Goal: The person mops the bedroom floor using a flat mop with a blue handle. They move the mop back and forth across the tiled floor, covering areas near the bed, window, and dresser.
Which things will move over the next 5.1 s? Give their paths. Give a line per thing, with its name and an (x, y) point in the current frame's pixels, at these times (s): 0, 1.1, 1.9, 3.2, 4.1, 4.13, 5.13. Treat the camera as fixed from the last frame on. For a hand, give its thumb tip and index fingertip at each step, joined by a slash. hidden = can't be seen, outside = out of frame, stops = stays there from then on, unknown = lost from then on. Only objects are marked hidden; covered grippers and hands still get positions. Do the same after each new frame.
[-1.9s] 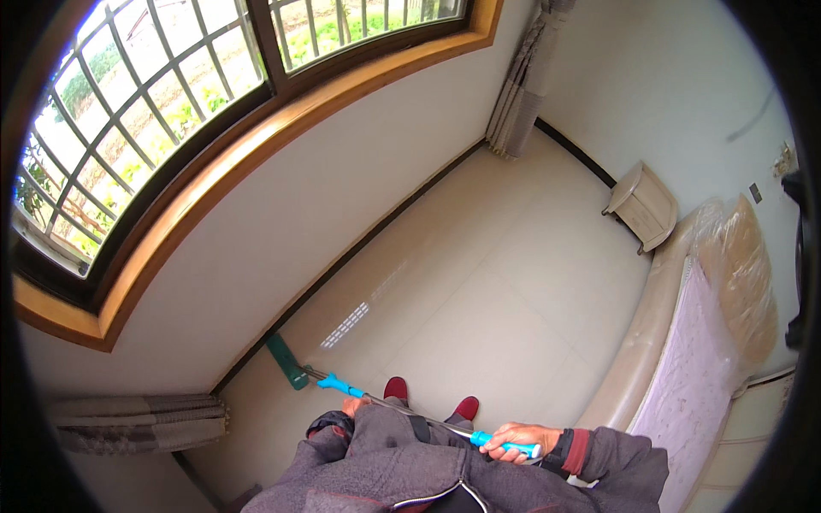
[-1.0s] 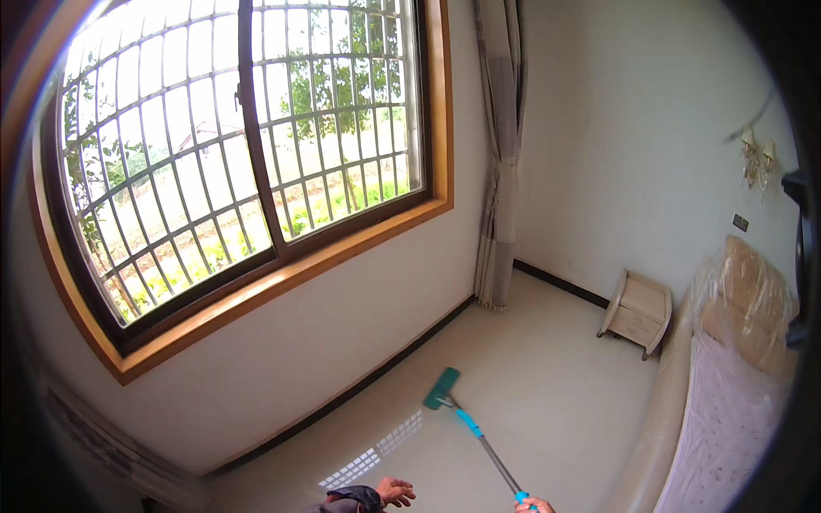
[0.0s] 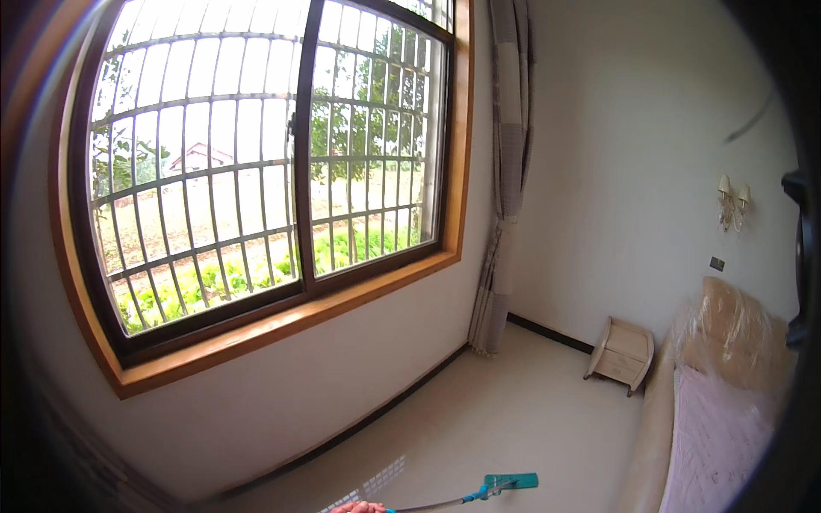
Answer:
flat mop with blue handle and teal head: (471, 498) (414, 506) (456, 483) (443, 437) (487, 367) (488, 365) (520, 323)
left hand: (369, 511)/(376, 511) outside outside (370, 510)/(366, 503) (440, 417)/(434, 411) (443, 412)/(437, 406) (493, 350)/(489, 355)
right hand: outside outside outside (410, 495)/(405, 501) (498, 472)/(495, 477) (501, 468)/(498, 472) (540, 426)/(538, 427)

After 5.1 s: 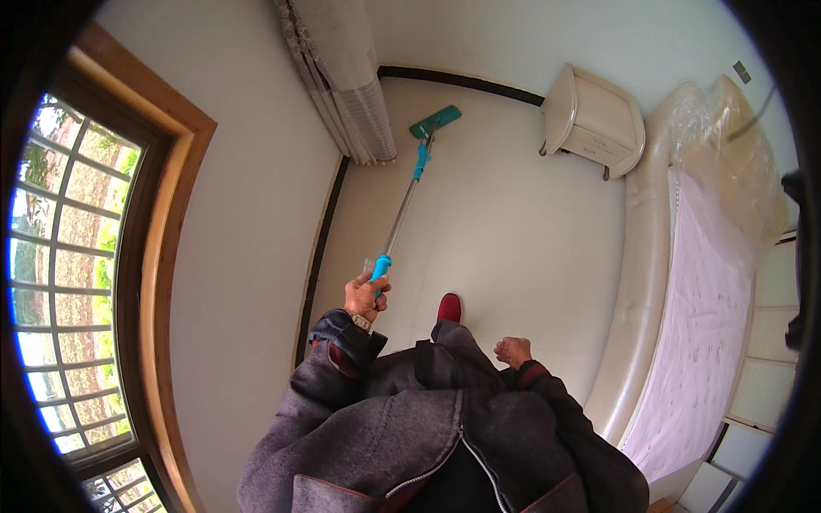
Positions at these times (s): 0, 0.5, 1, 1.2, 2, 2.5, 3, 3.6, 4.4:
flat mop with blue handle and teal head: (419, 169) (414, 139) (371, 114) (370, 102) (363, 91) (395, 116) (460, 142) (462, 115) (481, 115)
left hand: (384, 279)/(381, 274) (385, 252)/(385, 257) (315, 220)/(317, 221) (316, 190)/(318, 192) (324, 170)/(321, 173) (376, 227)/(375, 225) (429, 262)/(423, 265) (449, 201)/(444, 212) (347, 260)/(345, 271)
right hand: (503, 339)/(501, 343) (493, 328)/(492, 331) (456, 313)/(451, 318) (461, 327)/(457, 330) (455, 336)/(449, 340) (433, 292)/(426, 299) (432, 243)/(421, 265) (437, 209)/(429, 222) (474, 208)/(476, 217)

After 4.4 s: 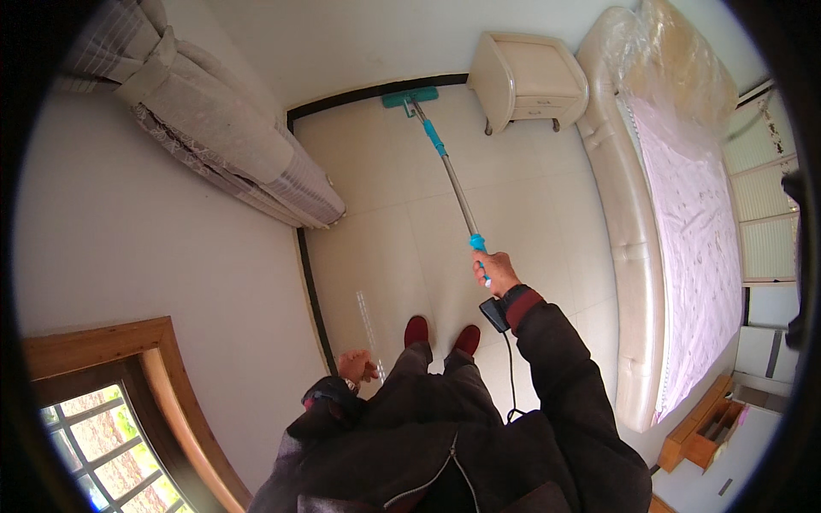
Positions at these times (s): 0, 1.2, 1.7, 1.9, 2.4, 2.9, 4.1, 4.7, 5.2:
flat mop with blue handle and teal head: (439, 147) (503, 240) (549, 363) (557, 374) (587, 264) (618, 258) (570, 462) (547, 483) (560, 503)
left hand: (368, 352)/(371, 362) (380, 368)/(380, 376) (439, 378)/(437, 383) (447, 369)/(446, 373) (434, 321)/(434, 326) (425, 306)/(424, 306) (500, 329)/(497, 331) (511, 342)/(506, 342) (529, 388)/(527, 384)
right hand: (473, 254)/(479, 262) (540, 363)/(543, 374) (526, 486)/(524, 495) (509, 493)/(504, 502) (538, 372)/(533, 383) (558, 335)/(554, 342) (478, 475)/(473, 481) (475, 474)/(467, 470) (504, 496)/(496, 495)

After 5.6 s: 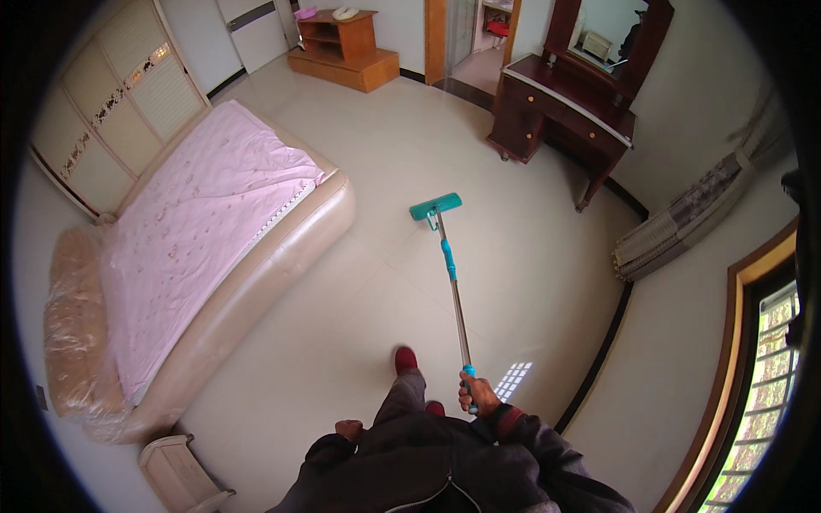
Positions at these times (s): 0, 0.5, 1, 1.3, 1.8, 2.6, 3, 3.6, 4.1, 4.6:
flat mop with blue handle and teal head: (452, 268) (437, 207) (437, 167) (445, 134) (440, 106) (421, 80) (419, 68) (418, 74) (405, 91) (376, 72)
left hand: (359, 426)/(361, 426) (357, 346)/(358, 350) (361, 304)/(358, 306) (380, 263)/(376, 266) (387, 236)/(384, 239) (376, 199)/(371, 202) (387, 189)/(384, 192) (399, 179)/(401, 183) (397, 166)/(398, 171) (385, 157)/(385, 161)
right hand: (464, 375)/(464, 386) (449, 300)/(449, 313) (451, 245)/(450, 259) (465, 197)/(467, 208) (464, 155)/(470, 161) (442, 119)/(448, 119) (442, 101)/(446, 102) (455, 111)/(457, 112) (466, 116)/(474, 118) (421, 94)/(426, 91)

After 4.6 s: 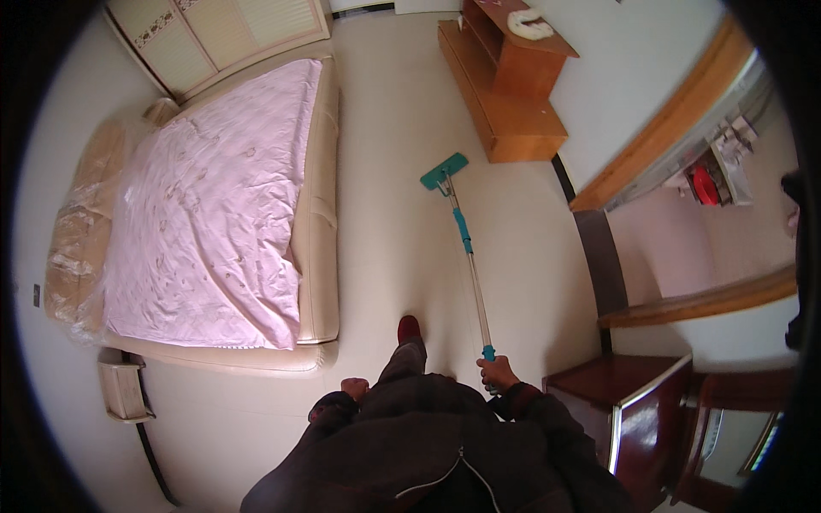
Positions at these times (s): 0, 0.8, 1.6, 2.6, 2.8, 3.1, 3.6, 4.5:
flat mop with blue handle and teal head: (466, 239) (438, 166) (436, 106) (405, 57) (406, 48) (409, 42) (396, 24) (359, 21)
left hand: (368, 387)/(364, 390) (355, 319)/(354, 324) (401, 238)/(394, 250) (367, 152)/(364, 155) (370, 135)/(367, 138) (378, 111)/(376, 115) (374, 107)/(377, 109) (352, 91)/(355, 91)
right hand: (478, 363)/(486, 368) (457, 280)/(463, 286) (469, 186)/(477, 187) (430, 103)/(435, 103) (432, 90)/(437, 89) (439, 82)/(444, 80) (425, 53)/(429, 50) (399, 33)/(404, 31)

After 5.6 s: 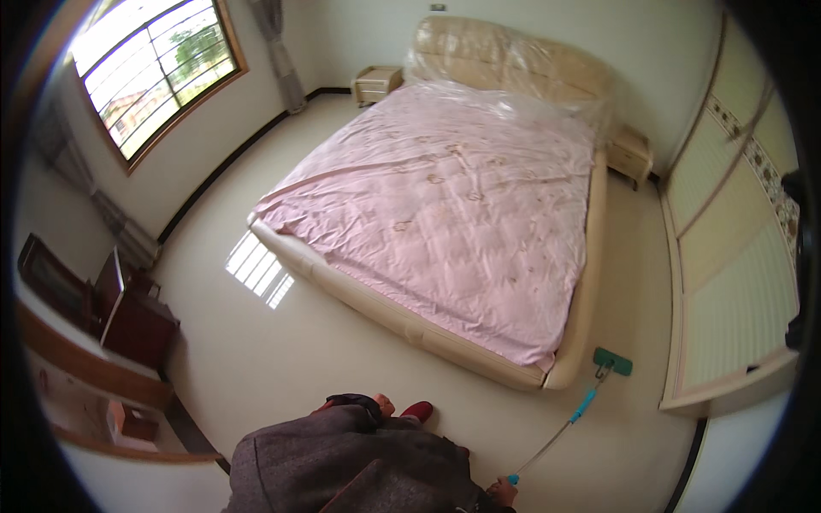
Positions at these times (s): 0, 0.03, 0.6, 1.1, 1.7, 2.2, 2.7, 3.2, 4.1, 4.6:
flat mop with blue handle and teal head: (579, 413) (582, 410) (588, 396) (586, 398) (589, 402) (537, 456) (560, 449) (612, 400) (637, 421) (623, 499)
left hand: (390, 408)/(388, 411) (387, 409)/(386, 412) (375, 406)/(376, 408) (368, 409)/(369, 412) (376, 413)/(372, 413) (409, 402)/(404, 405) (440, 412)/(435, 412) (467, 396)/(463, 396) (510, 385)/(503, 378) (525, 405)/(520, 400)
right hand: (495, 482)/(494, 485) (502, 477)/(501, 481) (525, 452)/(519, 457) (519, 450)/(513, 457) (526, 466)/(514, 479) outside outside (542, 476)/(531, 490) (554, 483)/(545, 489) outside

